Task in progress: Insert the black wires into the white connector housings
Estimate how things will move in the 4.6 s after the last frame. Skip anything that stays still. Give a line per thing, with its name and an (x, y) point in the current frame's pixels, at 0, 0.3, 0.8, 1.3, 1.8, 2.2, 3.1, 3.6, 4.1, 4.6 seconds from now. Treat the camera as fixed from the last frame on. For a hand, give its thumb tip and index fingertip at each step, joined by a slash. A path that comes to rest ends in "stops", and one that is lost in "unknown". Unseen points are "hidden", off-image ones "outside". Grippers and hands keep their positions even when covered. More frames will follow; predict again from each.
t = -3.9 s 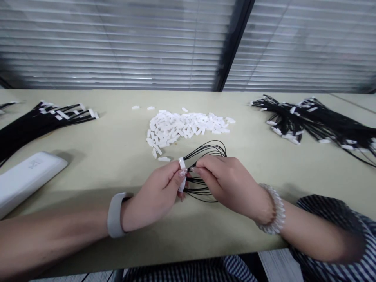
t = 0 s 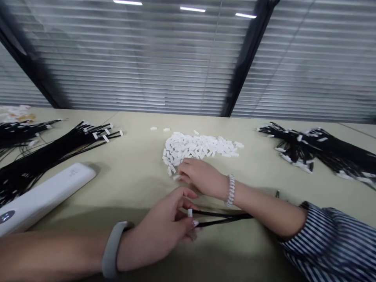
black wire bundle with white connector: (226, 218) (229, 211) (231, 211) (225, 215) (227, 218) (210, 217) (219, 214) (219, 217) (223, 226) (226, 236)
small white connector housing: (177, 178) (194, 176) (198, 188) (190, 196) (187, 204) (187, 206) (185, 189) (186, 191) (189, 194) (192, 198)
left hand: (198, 220)/(198, 202) (199, 210)/(197, 200) (197, 207)/(197, 208) (195, 208)/(194, 214) (188, 210)/(190, 218) (188, 210)/(189, 217) (192, 195)/(191, 204) (193, 199)/(193, 207) (194, 204)/(192, 214) (198, 210)/(197, 226)
right hand: (179, 176)/(183, 179) (197, 180)/(193, 176) (199, 185)/(189, 181) (197, 195)/(184, 196) (199, 209)/(205, 214) (202, 205)/(210, 212) (215, 186)/(215, 192) (215, 187)/(214, 192) (213, 193)/(212, 198) (209, 201)/(211, 209)

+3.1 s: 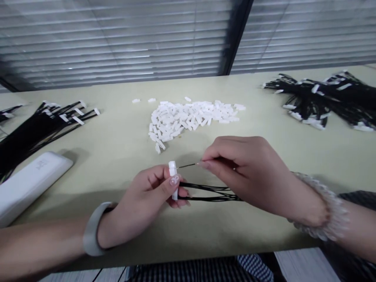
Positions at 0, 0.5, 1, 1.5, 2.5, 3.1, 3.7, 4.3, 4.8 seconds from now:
black wire bundle with white connector: (214, 193) (215, 196) (220, 206) (224, 217) (211, 206) (227, 195) (213, 198) (213, 205) (227, 193)
small white connector housing: (173, 168) (175, 171) (178, 174) (182, 179) (176, 172) (173, 165) (179, 173) (181, 179) (171, 165)
left hand: (182, 175)/(183, 184) (184, 179)/(185, 187) (185, 184)/(185, 195) (190, 190)/(189, 208) (185, 181)/(186, 190) (183, 172)/(184, 182) (190, 183)/(185, 194) (190, 190)/(188, 203) (182, 171)/(183, 180)
right hand: (208, 162)/(209, 169) (208, 164)/(208, 169) (206, 170)/(206, 175) (202, 181)/(206, 187) (203, 192)/(212, 202) (250, 122)/(241, 121) (205, 165)/(207, 173) (200, 167)/(204, 177) (230, 148)/(240, 157)

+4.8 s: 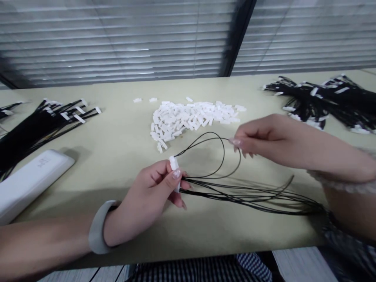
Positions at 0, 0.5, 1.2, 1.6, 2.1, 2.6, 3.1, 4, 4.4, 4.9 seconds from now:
black wire bundle with white connector: (229, 192) (226, 193) (219, 179) (218, 167) (211, 194) (209, 199) (216, 214) (210, 198) (207, 186) (220, 182)
small white connector housing: (174, 164) (174, 167) (169, 160) (165, 155) (179, 169) (181, 173) (182, 176) (178, 168) (175, 165) (175, 163)
left hand: (184, 170)/(185, 179) (183, 174)/(183, 182) (179, 165)/(181, 174) (175, 162)/(179, 169) (189, 178)/(185, 189) (192, 181)/(187, 197) (192, 185)/(187, 202) (186, 177)/(186, 187) (185, 172)/(184, 184) (186, 171)/(185, 181)
right hand: (232, 148)/(242, 157) (195, 183)/(202, 191) (227, 152)/(231, 155) unknown

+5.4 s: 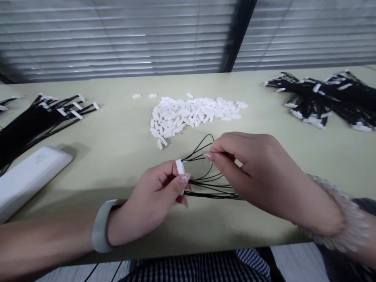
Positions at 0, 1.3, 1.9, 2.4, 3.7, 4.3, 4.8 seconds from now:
black wire bundle with white connector: (210, 184) (211, 191) (217, 188) (215, 170) (216, 162) (216, 194) (217, 196)
small white connector housing: (180, 167) (183, 170) (178, 165) (170, 158) (167, 153) (181, 167) (181, 168)
left hand: (190, 175)/(186, 187) (192, 178)/(188, 194) (189, 174)/(188, 186) (181, 164)/(182, 172) (177, 159)/(179, 168) (190, 177)/(188, 189) (192, 178)/(188, 193)
right hand: (214, 156)/(216, 164) (213, 159)/(214, 163) (221, 143)/(221, 146) (213, 181)/(213, 191) unknown

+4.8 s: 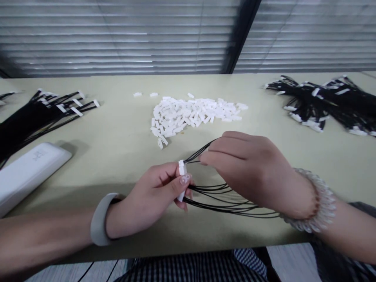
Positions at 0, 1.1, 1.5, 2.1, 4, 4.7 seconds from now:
black wire bundle with white connector: (217, 196) (214, 163) (208, 176) (208, 186) (210, 160) (208, 182)
small white connector housing: (182, 168) (168, 154) (178, 163) (183, 168) (167, 153) (178, 162)
left hand: (193, 178)/(189, 192) (179, 160)/(181, 168) (188, 169)/(184, 182) (191, 176)/(187, 191) (175, 160)/(179, 168) (186, 170)/(186, 183)
right hand: (213, 162)/(204, 165) (294, 99)/(276, 82) (221, 160)/(208, 162) (216, 162)/(203, 159) (227, 144)/(223, 147) (210, 165)/(202, 168)

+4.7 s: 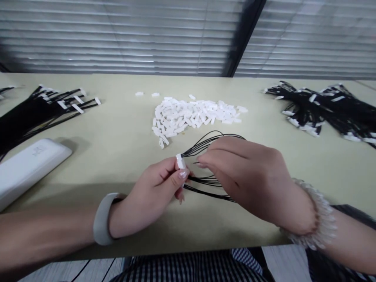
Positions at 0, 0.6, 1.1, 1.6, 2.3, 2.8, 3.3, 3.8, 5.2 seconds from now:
black wire bundle with white connector: (209, 182) (207, 186) (212, 198) (212, 193) (214, 193) (213, 193) (212, 194) (210, 190) (202, 156)
small white connector housing: (180, 161) (182, 163) (186, 169) (184, 164) (184, 164) (185, 165) (185, 164) (184, 162) (172, 153)
left hand: (187, 170)/(187, 182) (187, 171)/(186, 186) (192, 178)/(188, 193) (189, 175)/(188, 188) (191, 173)/(190, 188) (193, 174)/(193, 190) (194, 174)/(193, 191) (191, 168)/(190, 184) (180, 158)/(183, 169)
right hand: (211, 165)/(203, 168) (207, 174)/(201, 183) (209, 175)/(201, 189) (209, 173)/(209, 181) (216, 175)/(219, 189) (216, 175)/(217, 188) (209, 173)/(215, 188) (213, 169)/(210, 177) (221, 175)/(219, 183)

